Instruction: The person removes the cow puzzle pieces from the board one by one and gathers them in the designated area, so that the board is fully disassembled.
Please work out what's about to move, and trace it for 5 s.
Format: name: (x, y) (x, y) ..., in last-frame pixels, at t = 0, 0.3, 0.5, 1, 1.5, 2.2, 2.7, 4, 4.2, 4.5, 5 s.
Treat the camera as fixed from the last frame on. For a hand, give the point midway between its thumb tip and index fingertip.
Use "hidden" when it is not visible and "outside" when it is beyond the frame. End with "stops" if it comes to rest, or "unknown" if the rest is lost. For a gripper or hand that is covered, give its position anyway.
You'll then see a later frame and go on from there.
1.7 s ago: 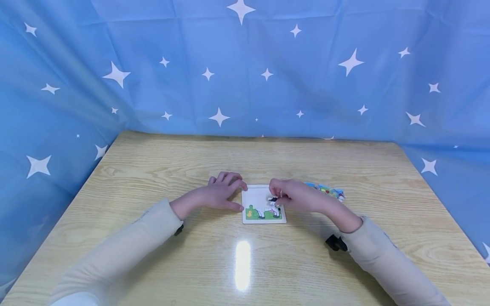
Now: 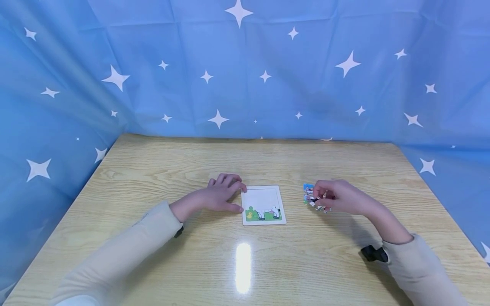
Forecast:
black-and-white cow rump puzzle piece: (315, 203) (320, 203) (324, 203) (335, 203) (340, 204) (344, 207) stops
right hand: (322, 203) (329, 203) (333, 203) (341, 203) (348, 204) (350, 208) (349, 209) (331, 201) (326, 200) (316, 202) (308, 202)

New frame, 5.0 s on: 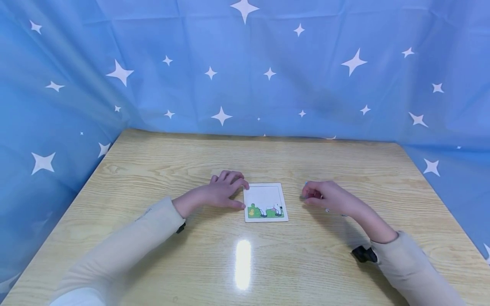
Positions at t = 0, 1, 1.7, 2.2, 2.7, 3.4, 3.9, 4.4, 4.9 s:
right hand: (311, 201) (288, 207) (272, 208) (264, 210) (261, 213) (261, 214) (261, 213) (263, 211) (274, 210)

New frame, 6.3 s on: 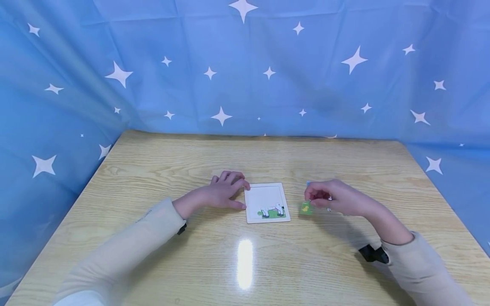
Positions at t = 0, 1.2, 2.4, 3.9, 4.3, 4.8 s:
green puzzle piece with yellow figure: (305, 207) (313, 211) stops
right hand: (316, 205) (319, 206) (303, 208) (272, 210) (270, 213) (270, 214)

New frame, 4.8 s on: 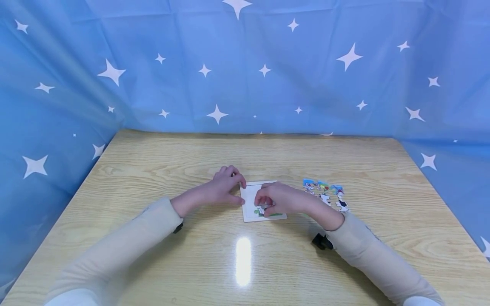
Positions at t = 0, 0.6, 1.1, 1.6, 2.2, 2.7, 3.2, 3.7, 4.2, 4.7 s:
cow front legs puzzle piece: (263, 212) (262, 212) (262, 212) (262, 212) (262, 211) (261, 210) (270, 208) (282, 207) (294, 208) (305, 208)
right hand: (267, 212) (265, 214) (266, 215) (266, 215) (267, 211) (267, 207) (277, 205) (288, 204) (300, 205) (311, 206)

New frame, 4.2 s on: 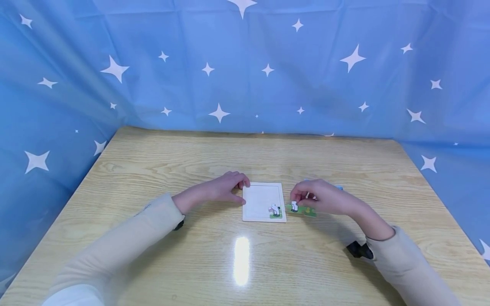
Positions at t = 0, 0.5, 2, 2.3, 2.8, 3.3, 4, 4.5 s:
cow front legs puzzle piece: (296, 207) (306, 208) (325, 213) stops
right hand: (301, 205) (312, 206) (329, 209) (329, 209) (328, 208) (319, 209) (301, 210) (291, 211)

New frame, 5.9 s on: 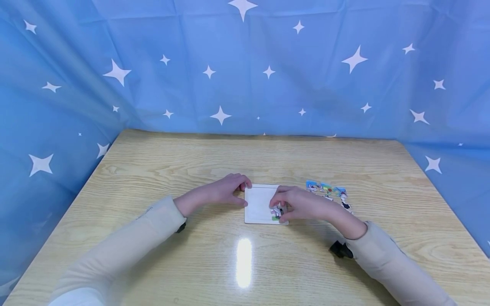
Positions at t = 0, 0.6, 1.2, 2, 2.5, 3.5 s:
cow hind legs puzzle piece: (277, 212) (276, 213) (276, 215) (291, 211) (309, 213) (334, 216)
right hand: (281, 217) (281, 217) (280, 214) (297, 210) (313, 212) (342, 210)

